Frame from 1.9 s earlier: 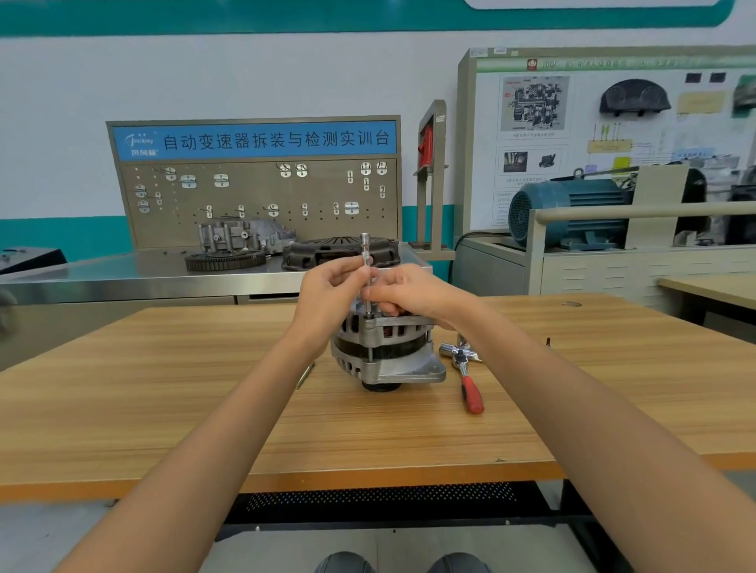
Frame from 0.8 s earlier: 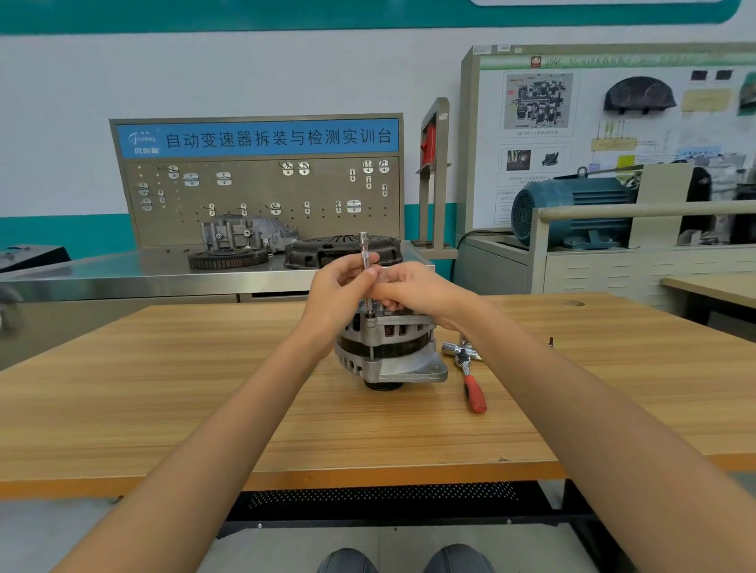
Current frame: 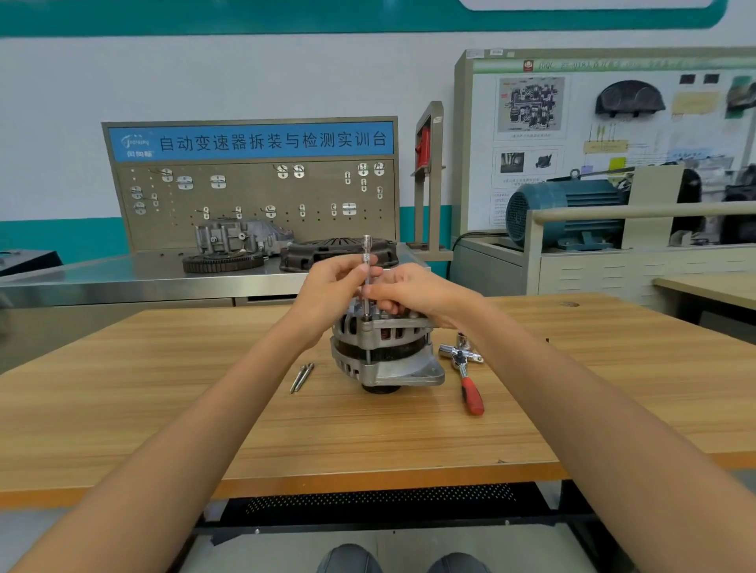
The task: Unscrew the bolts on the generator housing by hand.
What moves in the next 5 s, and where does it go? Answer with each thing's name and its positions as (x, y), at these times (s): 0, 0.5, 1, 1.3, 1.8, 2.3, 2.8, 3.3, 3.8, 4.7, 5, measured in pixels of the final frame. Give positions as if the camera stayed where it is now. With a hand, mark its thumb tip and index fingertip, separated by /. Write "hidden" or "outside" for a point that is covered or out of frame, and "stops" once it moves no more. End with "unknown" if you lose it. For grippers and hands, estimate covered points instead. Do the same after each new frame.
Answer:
left hand: (364, 265)/(378, 254) (364, 257)/(363, 249) (370, 259)/(359, 254) (362, 269)/(369, 257) (372, 261)/(367, 253) (375, 267)/(361, 263) (372, 256)/(365, 253) (371, 248)/(364, 257) (374, 254)/(358, 255) (362, 254)/(366, 251) (377, 251)/(363, 257)
right hand: (361, 289)/(379, 306) (349, 293)/(368, 303) (345, 289)/(368, 308) (355, 289)/(356, 303) (350, 293)/(367, 308) (346, 291)/(367, 311) (355, 290)/(367, 307) (356, 288)/(362, 300) (345, 284)/(362, 296) (356, 284)/(350, 292) (346, 283)/(355, 289)

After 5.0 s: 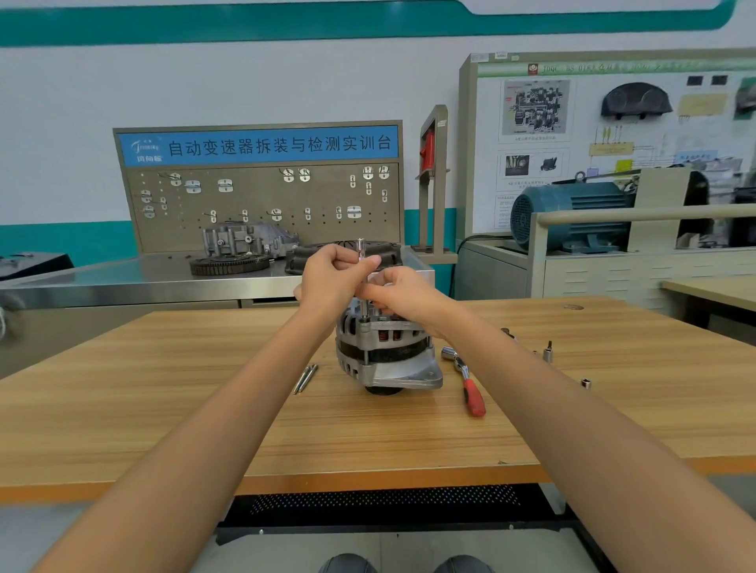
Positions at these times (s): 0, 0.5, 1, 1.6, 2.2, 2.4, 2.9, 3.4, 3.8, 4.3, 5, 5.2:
left hand: (379, 254)/(366, 259) (377, 250)/(364, 255) (379, 251)/(363, 257) (377, 255)/(364, 260) (379, 256)/(368, 259) (371, 255)/(367, 256) (371, 264)/(369, 256) (366, 257)/(379, 267) (352, 275)/(379, 267) (357, 289)/(372, 262) (354, 290)/(369, 272) (365, 294)/(364, 267)
right hand: (349, 284)/(358, 291) (351, 285)/(356, 291) (357, 283)/(361, 290) (358, 282)/(356, 290) (359, 287)/(365, 296) (360, 279)/(366, 294) (362, 286)/(359, 293) (361, 281)/(348, 284) (359, 281)/(345, 285) (366, 271)/(357, 289) (362, 276)/(364, 305) (362, 277)/(367, 307)

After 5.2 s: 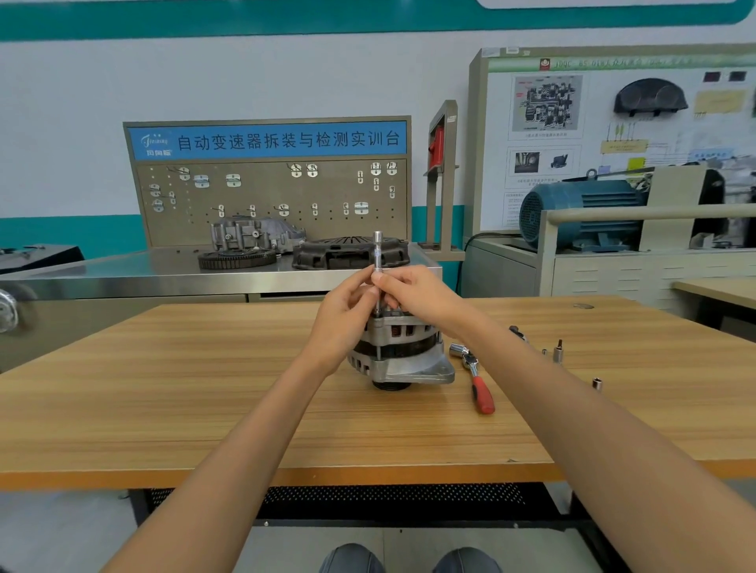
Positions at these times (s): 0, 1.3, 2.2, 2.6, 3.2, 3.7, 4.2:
left hand: (374, 288)/(373, 262) (372, 286)/(394, 286) (375, 292)/(393, 288) (382, 297)/(389, 303) (382, 298)/(388, 300) (380, 295)/(391, 291) (378, 293)/(391, 287)
right hand: (372, 272)/(377, 302) (370, 273)/(366, 278) (373, 271)/(362, 281) (365, 271)/(372, 278) (367, 269)/(366, 271) (374, 269)/(365, 277) (373, 272)/(363, 278)

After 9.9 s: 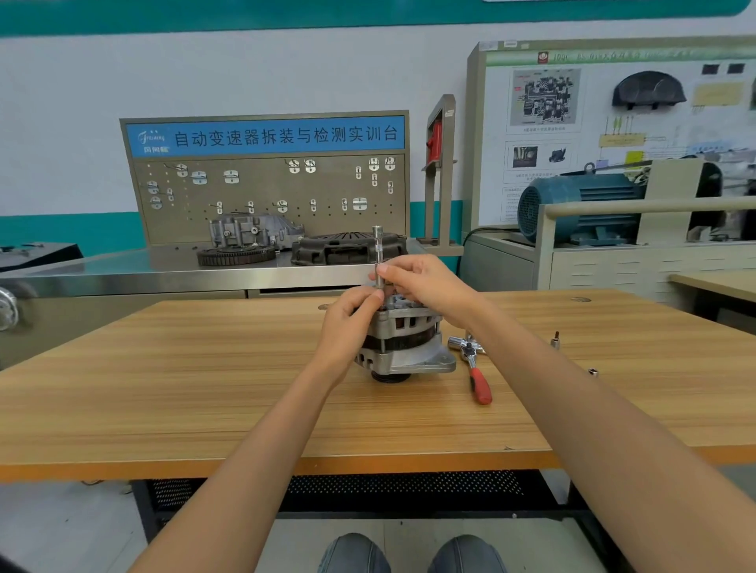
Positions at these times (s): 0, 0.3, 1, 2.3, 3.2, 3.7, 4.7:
left hand: (380, 289)/(393, 283) (393, 291)/(385, 298) (388, 286)/(389, 294) (382, 292)/(395, 290) (390, 291)/(387, 298) (390, 289)/(383, 298) (377, 289)/(391, 292)

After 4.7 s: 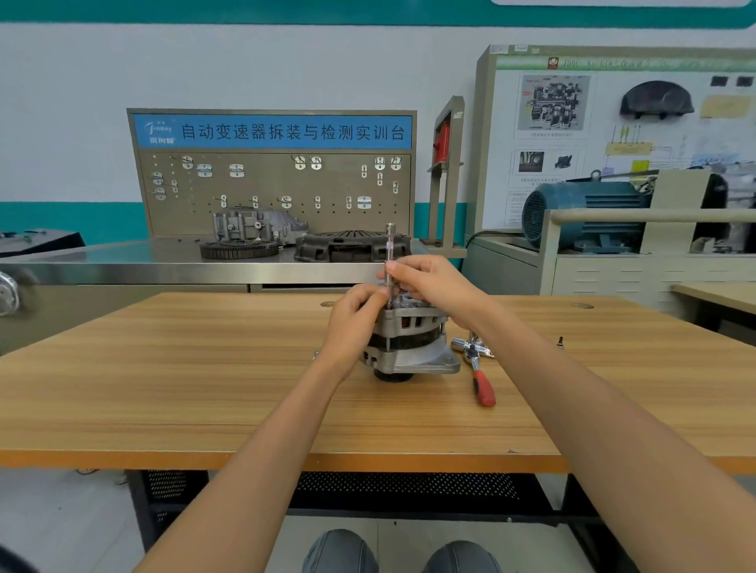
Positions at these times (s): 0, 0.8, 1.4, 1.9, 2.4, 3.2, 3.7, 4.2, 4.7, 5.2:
right hand: (387, 262)/(375, 274) (387, 262)/(376, 275) (381, 260)/(395, 281) (386, 261)/(386, 280) (377, 262)/(389, 280) (378, 261)/(379, 274) (381, 262)/(374, 265) (386, 262)/(371, 270) (383, 261)/(376, 267) (379, 262)/(379, 270)

